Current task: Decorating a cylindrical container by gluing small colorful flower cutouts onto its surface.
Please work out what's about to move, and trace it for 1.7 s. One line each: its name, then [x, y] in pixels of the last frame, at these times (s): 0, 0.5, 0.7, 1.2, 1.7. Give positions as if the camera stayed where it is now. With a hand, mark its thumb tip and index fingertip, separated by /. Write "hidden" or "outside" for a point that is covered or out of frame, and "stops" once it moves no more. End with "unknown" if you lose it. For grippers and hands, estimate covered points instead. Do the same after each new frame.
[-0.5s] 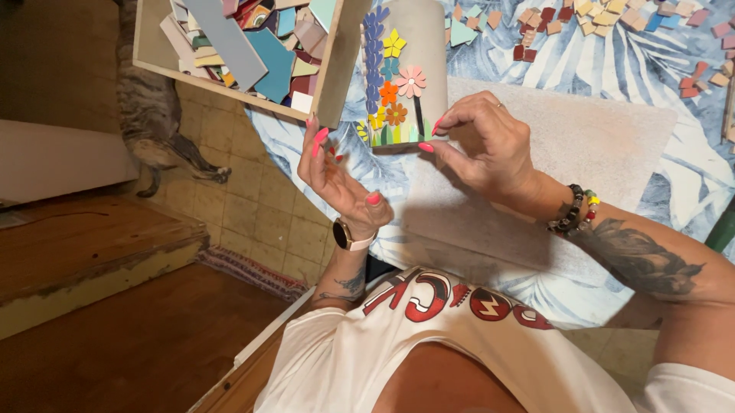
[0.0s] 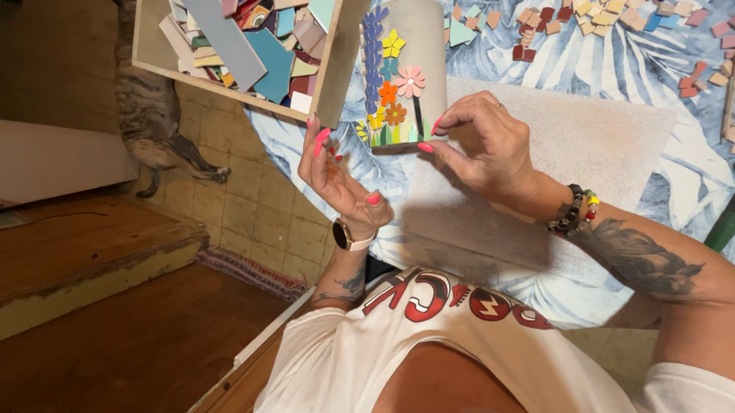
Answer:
small green leaf-shaped tile piece: [430, 132] [429, 129] [429, 130] [448, 188] [415, 263]
left hand: [382, 198]/[316, 148] [379, 198]/[315, 148] [379, 201]/[315, 154] [415, 232]/[394, 198] [403, 275]/[408, 261]
right hand: [425, 138]/[445, 126] [421, 140]/[434, 118] [423, 139]/[433, 120] [430, 207]/[455, 168] [418, 260]/[443, 238]

